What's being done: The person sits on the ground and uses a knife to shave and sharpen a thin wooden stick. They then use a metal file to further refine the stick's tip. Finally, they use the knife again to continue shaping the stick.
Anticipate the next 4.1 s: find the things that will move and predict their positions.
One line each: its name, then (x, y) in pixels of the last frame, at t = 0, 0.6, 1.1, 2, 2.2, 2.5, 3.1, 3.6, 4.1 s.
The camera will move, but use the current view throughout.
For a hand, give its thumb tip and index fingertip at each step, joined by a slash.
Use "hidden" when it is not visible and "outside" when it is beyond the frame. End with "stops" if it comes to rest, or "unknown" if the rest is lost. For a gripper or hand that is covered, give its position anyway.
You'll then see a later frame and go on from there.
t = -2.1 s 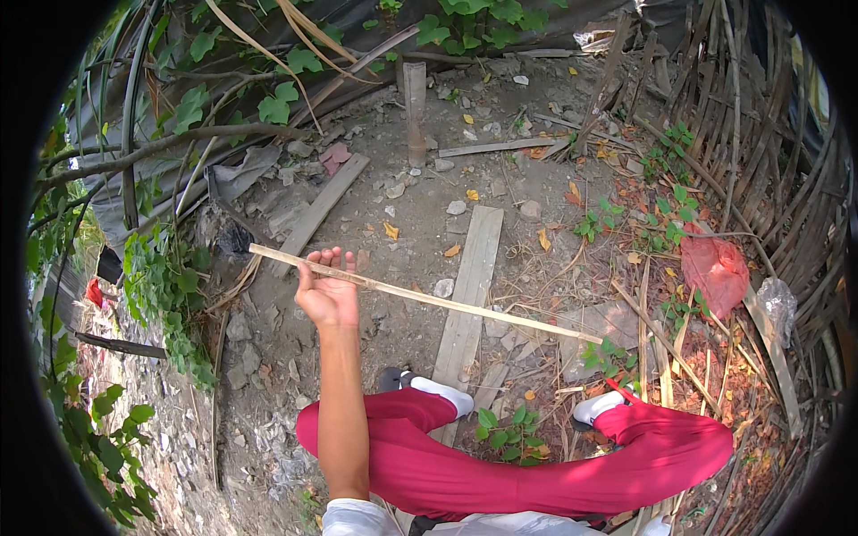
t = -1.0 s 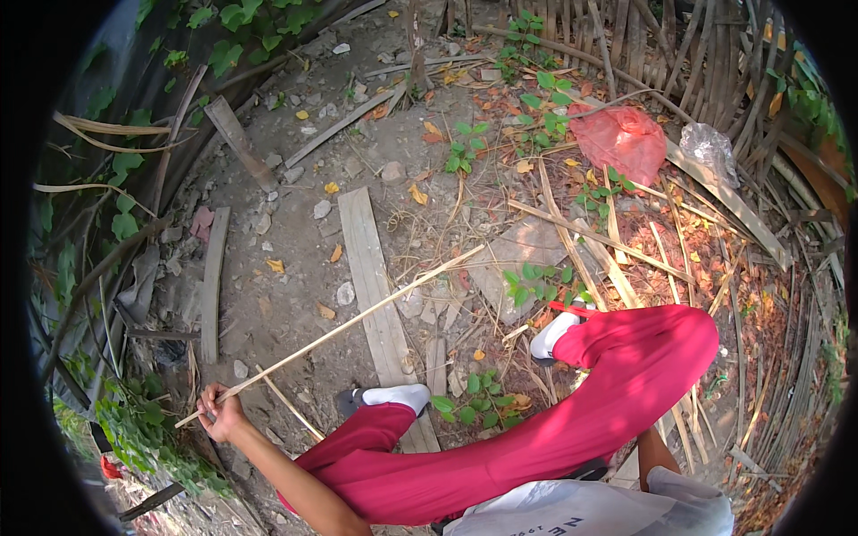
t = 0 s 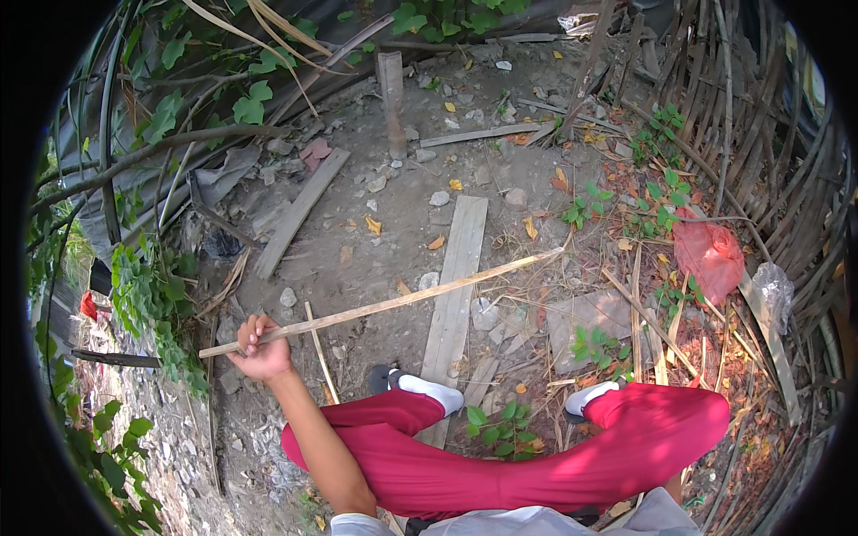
thin bamboo stick: (382, 306) (370, 338) (458, 195) (516, 210) (493, 244) (483, 242) (505, 250) (532, 258) (582, 309)
red utility knife: (591, 377) (552, 372) (559, 299) (544, 273) (583, 268) (558, 322) (518, 353) (525, 348) (605, 295)
left hand: (222, 347)/(247, 353) (249, 324)/(272, 321) (396, 317)/(397, 296) (504, 351)/(516, 352) (477, 352)/(491, 356) (476, 353)/(490, 356) (485, 358)/(497, 363) (495, 363)/(507, 372) (506, 416)/(516, 425)
right hand: (702, 401)/(697, 408) (551, 380)/(568, 365) (514, 326)/(535, 335) (523, 291)/(539, 292) (569, 293)/(575, 293) (557, 330)/(557, 310) (520, 357)/(522, 345) (521, 356)/(528, 343) (602, 299)/(601, 300)

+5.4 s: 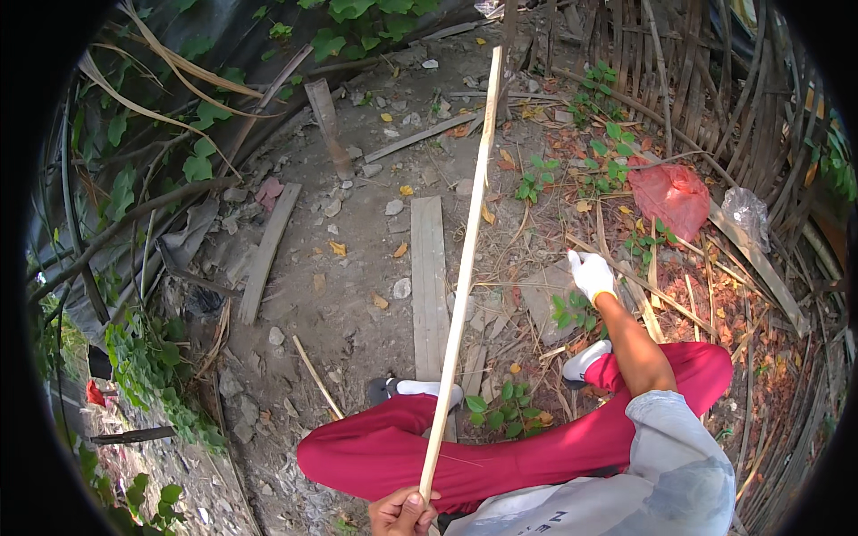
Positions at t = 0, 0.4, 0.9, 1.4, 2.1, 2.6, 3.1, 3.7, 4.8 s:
thin bamboo stick: (464, 279) (423, 269) (432, 259) (437, 263) (440, 250) (463, 299) (465, 319) (427, 281) (439, 273)
red utility knife: (576, 257) (490, 295) (515, 317) (488, 301) (473, 338) (481, 279) (539, 231) (524, 291) (461, 348)
left hand: (421, 485)/(435, 487) (433, 369)/(448, 372) (432, 358)/(447, 356) (442, 366)/(458, 363) (447, 365)/(463, 366) (463, 413)/(479, 418) (425, 490)/(441, 492) (451, 397)/(455, 397) (451, 385)/(454, 393)
right hand: (565, 255)/(573, 263) (492, 301)/(494, 296) (514, 318)/(524, 291) (485, 311)/(491, 308) (468, 345)/(475, 333) (477, 278)/(484, 279) (531, 230)/(543, 240) (527, 294)/(548, 256) (461, 346)/(475, 337)

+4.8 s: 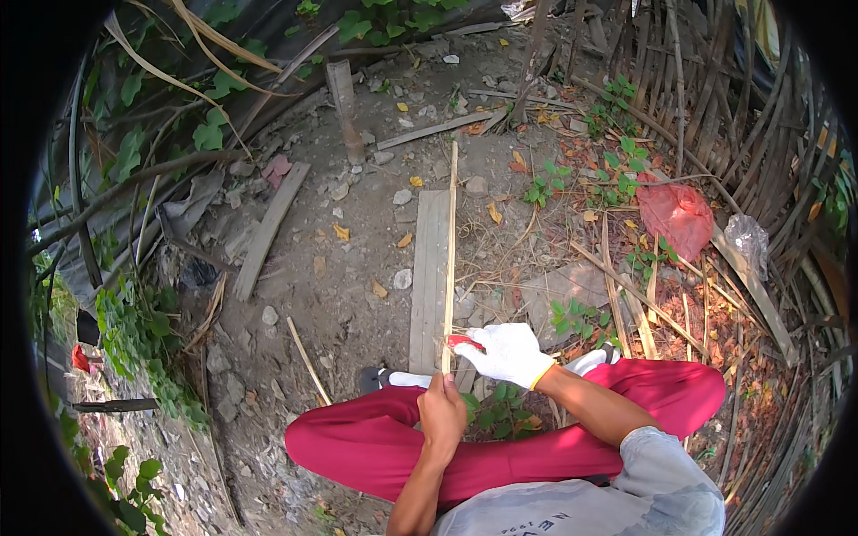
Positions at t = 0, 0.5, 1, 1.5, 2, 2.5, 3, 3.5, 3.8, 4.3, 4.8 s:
thin bamboo stick: (450, 265) (479, 322) (439, 296) (462, 246) (457, 245) (511, 301) (494, 346) (435, 326) (428, 320) (442, 328) (453, 324)
red utility knife: (464, 343) (502, 279) (506, 292) (510, 308) (479, 333) (528, 271) (535, 263) (532, 269) (530, 273) (492, 273) (497, 279)
left hand: (451, 379)/(453, 387) (455, 436)/(455, 442) (413, 454)/(409, 447) (450, 377)/(444, 375) (457, 361)/(474, 367) (485, 406)/(491, 421) (435, 482)/(444, 490) (384, 489)/(396, 495) (380, 491)/(392, 498) (380, 497)/(392, 503) (365, 494)/(348, 470)
right hand: (465, 340)/(479, 333) (494, 272)/(511, 282) (552, 277)/(562, 283) (498, 312)/(512, 308) (479, 340)/(486, 335) (516, 278)/(528, 285) (530, 260)/(546, 270) (542, 310)/(555, 305) (515, 274)/(515, 288) (471, 272)/(475, 283) (467, 285)/(474, 297)

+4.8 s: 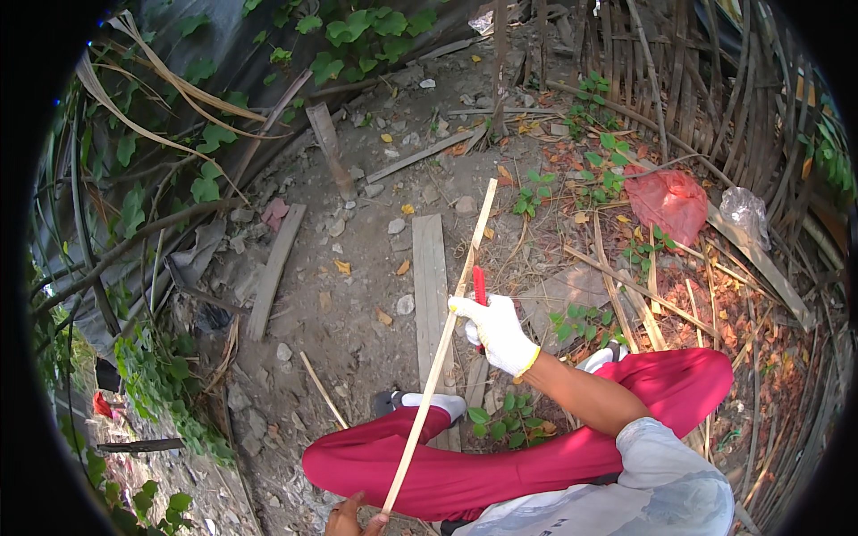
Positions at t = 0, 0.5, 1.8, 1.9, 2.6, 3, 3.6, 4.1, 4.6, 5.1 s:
thin bamboo stick: (444, 342) (413, 366) (450, 403) (450, 403) (436, 414) (379, 382) (353, 342) (348, 410) stops
red utility knife: (480, 295) (434, 351) (478, 324) (478, 323) (531, 296) (513, 262) (632, 254) (751, 359) (713, 391) (679, 414)
wide bamboo strip: (654, 332) (654, 332) (654, 332) (654, 332) (654, 332) (654, 332) (654, 332) (654, 332) (654, 332) (683, 373)
left hand: (379, 509)/(361, 489) (409, 419)/(422, 419) (438, 438)/(451, 449) (438, 439)/(451, 449) (422, 461)/(433, 463) (377, 400)/(370, 390) (334, 368)/(331, 356) (364, 453)/(360, 453) (455, 405)/(445, 418) (456, 405)/(448, 419)
right hand: (451, 304)/(460, 314) (418, 362)/(437, 370) (473, 328)/(488, 328) (473, 327)/(487, 326) (520, 297)/(530, 304) (507, 275)/(503, 279) (603, 251)/(608, 236) (747, 352)/(741, 360) (686, 410)/(683, 417) (670, 420)/(682, 416)

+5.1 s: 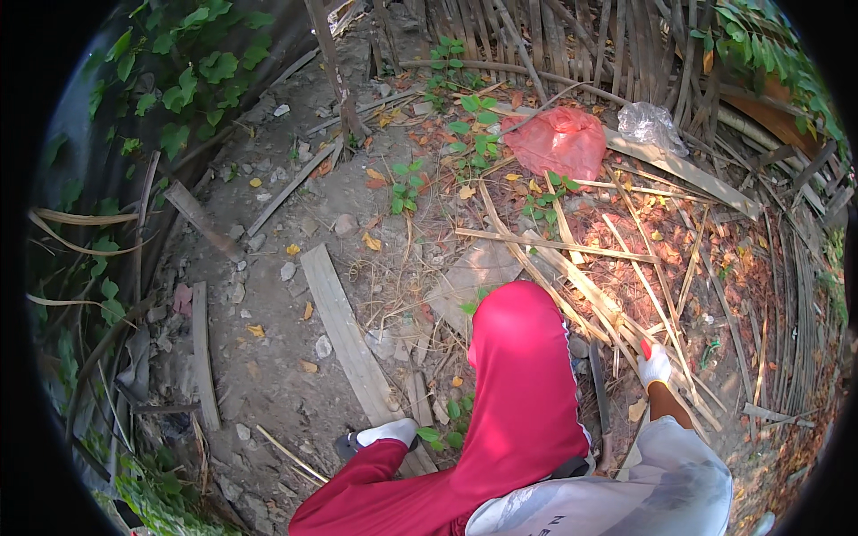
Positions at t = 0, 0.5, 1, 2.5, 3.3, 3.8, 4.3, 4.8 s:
red utility knife: (646, 350) (656, 341) (695, 300) (508, 220) (524, 305) (530, 342) stops
wide bamboo strip: (627, 328) (635, 332) (676, 296) (354, 343) (311, 379) (290, 383) (209, 366) (173, 302)
left hand: (408, 428)/(407, 442) (407, 428)/(408, 442) (408, 430)/(407, 445) (328, 416)/(309, 410) (297, 433)/(279, 431) (274, 435)/(256, 430) (174, 415)/(161, 406) unknown
right hand: (639, 359)/(651, 350) (658, 349)/(661, 347) (697, 309)/(703, 307) (479, 220)/(474, 223) (543, 315)/(549, 308) (497, 295)/(505, 277) (233, 400)/(219, 367) (203, 377)/(210, 353)

